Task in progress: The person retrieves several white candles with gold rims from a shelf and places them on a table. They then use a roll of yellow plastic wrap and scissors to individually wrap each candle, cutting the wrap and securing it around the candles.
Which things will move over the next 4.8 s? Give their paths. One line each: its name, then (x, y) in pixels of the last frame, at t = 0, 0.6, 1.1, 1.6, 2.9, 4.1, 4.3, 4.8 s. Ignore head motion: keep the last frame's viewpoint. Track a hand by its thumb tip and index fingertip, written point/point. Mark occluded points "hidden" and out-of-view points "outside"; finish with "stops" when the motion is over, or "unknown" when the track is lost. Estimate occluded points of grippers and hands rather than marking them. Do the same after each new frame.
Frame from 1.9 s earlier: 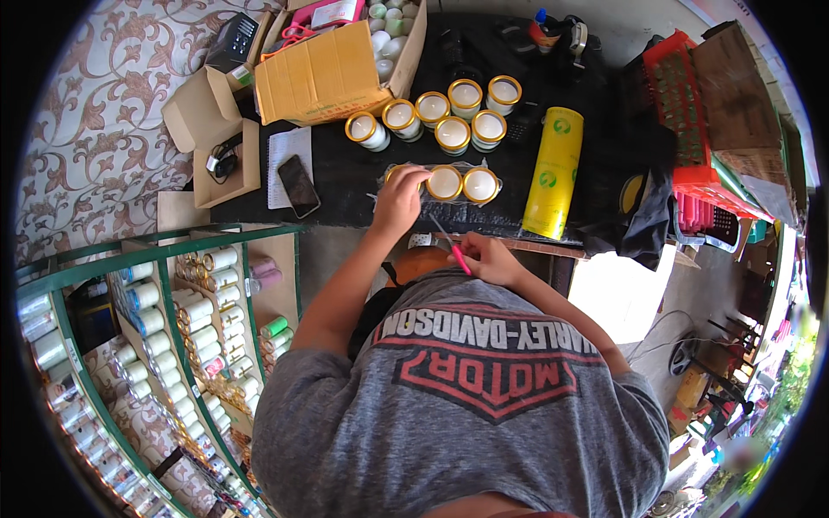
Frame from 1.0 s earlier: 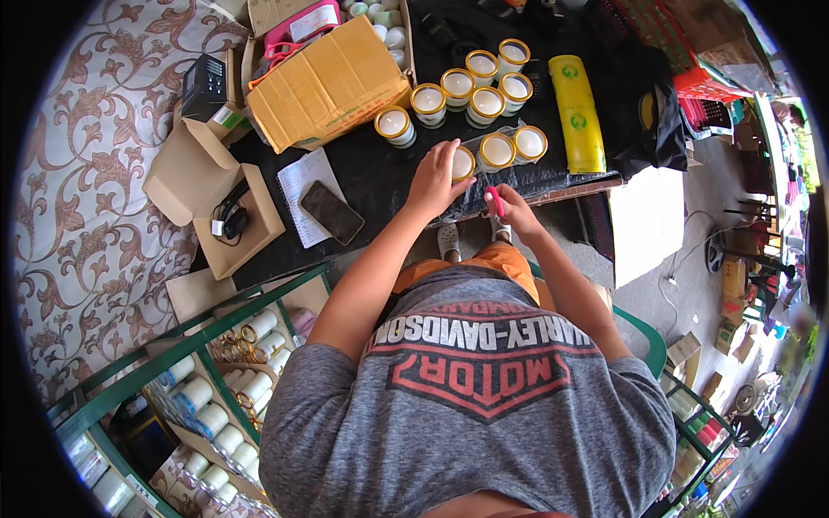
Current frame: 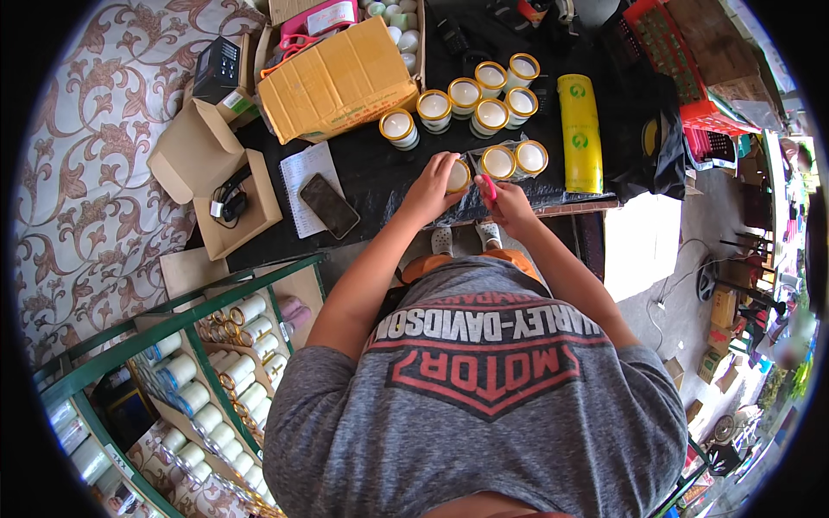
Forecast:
pink-handled scissors: (487, 183) (475, 182) (508, 226) (527, 221) (526, 206) (524, 178) stops
white candle with gold rim: (455, 175) (452, 178) (425, 170) stops
left hand: (464, 192)/(457, 154) (459, 194)/(455, 158) (435, 187)/(423, 144) (488, 184)/(491, 171) (507, 169)/(498, 134) (509, 173)/(498, 140) stops
right hand: (480, 177)/(485, 196) (468, 177)/(476, 200) (500, 222)/(503, 239) (518, 216)/(516, 229) (517, 200)/(516, 211) (517, 170)/(516, 188) stops

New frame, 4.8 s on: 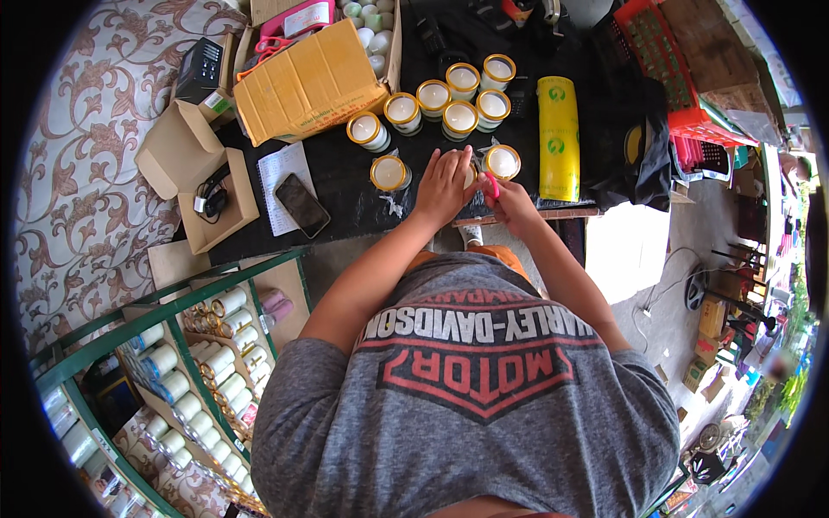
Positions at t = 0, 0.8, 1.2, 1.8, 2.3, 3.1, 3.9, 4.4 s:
pink-handled scissors: (491, 184) (522, 189) (519, 188) (515, 194) stops
white candle with gold rim: (462, 174) (449, 185) (448, 183) (445, 183) (445, 183) (453, 200) (451, 199) (446, 199)
left hand: (478, 183)/(468, 147) (462, 200)/(441, 147) (445, 190)/(424, 167) (428, 188)/(431, 187) (425, 185)/(416, 176) (445, 178)/(446, 182) (432, 188)/(430, 186) (425, 182)/(427, 182)
right hand: (483, 174)/(486, 193) (523, 193)/(528, 194) (519, 207)/(526, 189) (474, 194)/(472, 183) (468, 182)/(471, 176) (471, 186)/(472, 192) (471, 184)/(470, 190) (439, 189)/(443, 179)

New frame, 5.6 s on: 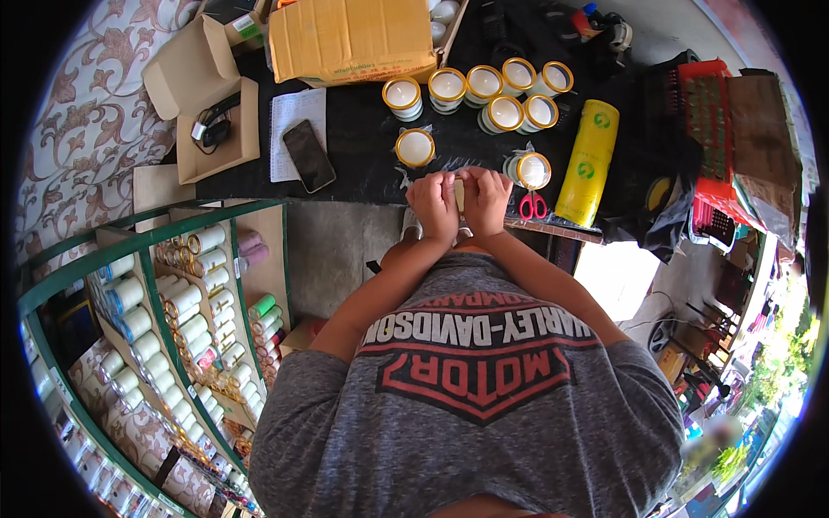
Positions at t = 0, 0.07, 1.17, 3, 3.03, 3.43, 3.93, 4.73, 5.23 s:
piece of clear plastic wrap: hidden hidden (453, 186) (450, 189) (450, 190) (459, 184) (448, 222) (472, 216) (473, 190)
left hand: (452, 177)/(449, 178) (452, 178)/(449, 177) (438, 187)/(435, 182) (415, 173)/(428, 184) (416, 173)/(428, 184) (422, 176)/(427, 185) (434, 223)/(438, 216) (477, 200)/(473, 181) (463, 216)/(456, 167)
right hand: (463, 175)/(466, 173) (462, 177)/(466, 174) (472, 176)/(471, 174) (468, 178)/(468, 173) (470, 179)/(470, 174) (494, 181)/(487, 195) (457, 222)/(453, 221) (478, 220)/(483, 214) (488, 192)/(484, 187)

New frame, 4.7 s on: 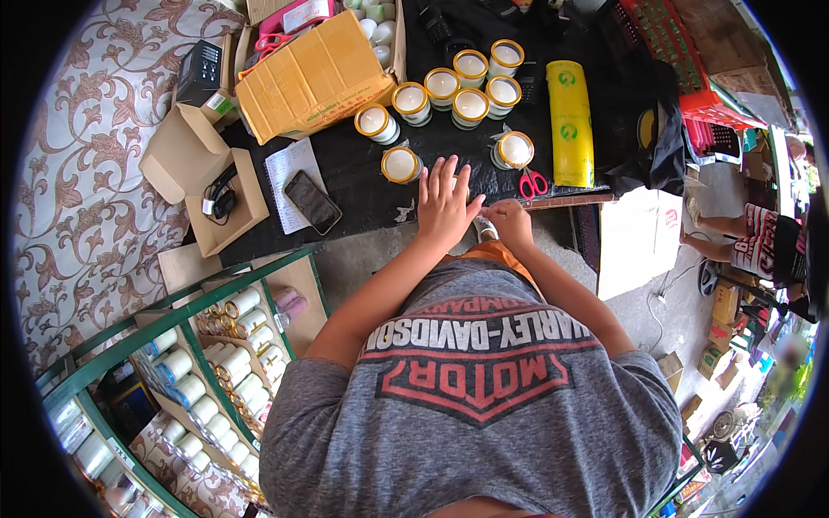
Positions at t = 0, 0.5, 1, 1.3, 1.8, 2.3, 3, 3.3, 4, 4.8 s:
white candle with gold rim: (453, 194) (452, 192) (459, 196) (465, 196) (465, 197) (464, 198) (462, 156) (452, 148) stops
white candle with gold rim: (514, 149) (514, 149) (514, 149) (514, 149) (514, 149) (514, 149) (514, 149) (514, 149) (498, 173) (501, 170)
piece of clear plastic wrap: (479, 214) (471, 188) (461, 197) (466, 197) (467, 194) hidden hidden hidden hidden hidden
left hand: (474, 196)/(464, 179) (466, 215)/(441, 171) (470, 212)/(442, 171) (476, 210)/(453, 176) (477, 212)/(453, 177) (480, 209)/(471, 189) (469, 174)/(470, 153) (491, 175)/(492, 159) (476, 163)/(479, 157) (482, 169)/(482, 166)
right hand: (485, 216)/(489, 209) (485, 186)/(481, 182) (476, 183)/(477, 193) (485, 179)/(478, 190) (474, 170)/(471, 183) (486, 217)/(491, 218) (513, 210)/(513, 208) (535, 160)/(531, 159) (522, 158)/(504, 166) (521, 163)/(521, 168)

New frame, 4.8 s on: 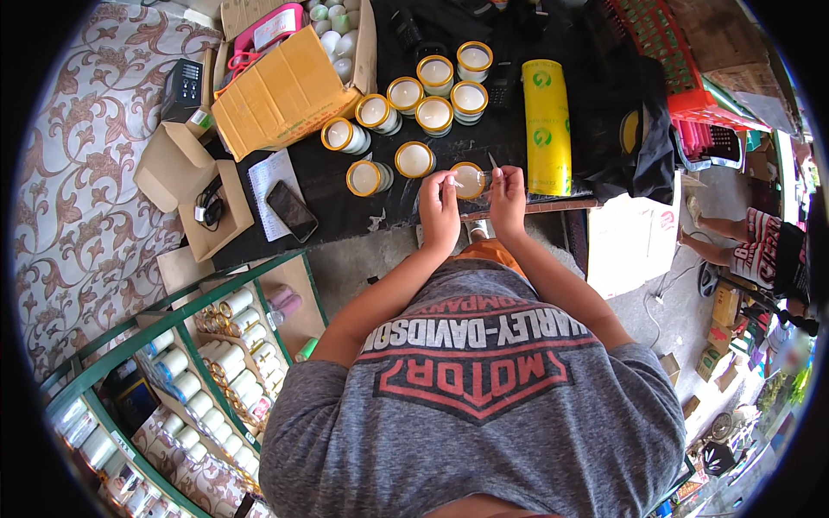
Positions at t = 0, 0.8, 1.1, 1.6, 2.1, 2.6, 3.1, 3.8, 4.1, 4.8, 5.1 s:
white candle with gold rim: (466, 181) (466, 181) (466, 181) (466, 181) (466, 181) (466, 181) (466, 181) (465, 186) (472, 198) stops
left hand: (449, 178)/(451, 174) (440, 177)/(440, 171) (442, 184)/(441, 177) (459, 195)/(459, 186) (427, 179)/(433, 174) (448, 193)/(446, 184) (440, 190)/(436, 181) (429, 179)/(429, 173) (437, 191)/(440, 187) (443, 189)/(443, 184) (443, 185)/(445, 182)
right hand: (494, 170)/(495, 174) (490, 181)/(493, 179) (496, 175)/(497, 176) (497, 155)/(496, 159) (491, 186)/(492, 182) (499, 167)/(494, 174) (496, 168)/(498, 165) (484, 155)/(487, 153) (485, 166)/(486, 167) (486, 178)/(488, 170) (481, 173)/(484, 170)

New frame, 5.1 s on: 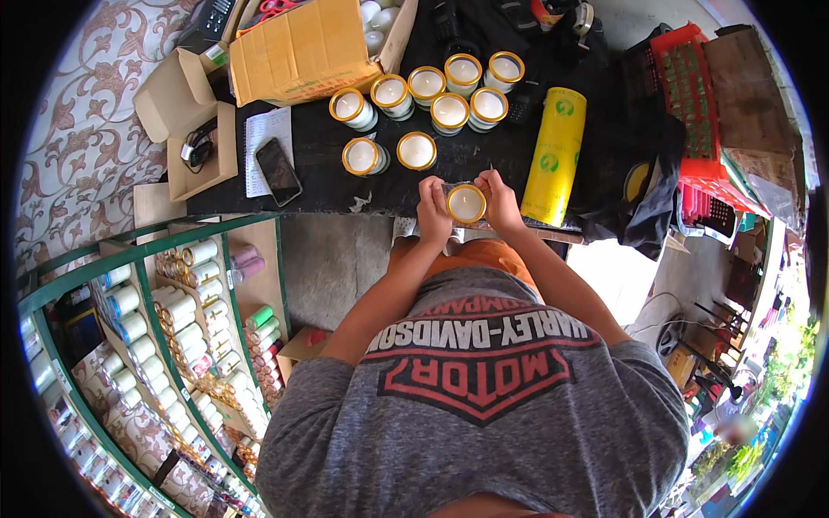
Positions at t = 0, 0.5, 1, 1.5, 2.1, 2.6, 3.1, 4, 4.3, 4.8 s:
white candle with gold rim: (465, 203) (464, 203) (472, 202) (469, 206) (461, 200) (466, 200) (463, 198) (461, 206) (462, 212) (456, 222)
left hand: (437, 184)/(440, 182) (455, 202)/(446, 182) (483, 208)/(479, 170) (473, 223)/(479, 186) (448, 187)/(440, 193) (476, 210)/(472, 178) (471, 212)/(475, 182) (472, 224)/(480, 214) (468, 230)/(476, 221) (459, 243)/(468, 236)
right hand: (478, 182)/(481, 180) (474, 172)/(474, 186) (473, 182)/(483, 181) (499, 154)/(494, 152) (480, 182)/(470, 182) (475, 162)/(467, 180) (469, 166)/(478, 180) (457, 181)/(473, 189) (473, 178)/(465, 187) (457, 194)/(457, 196)

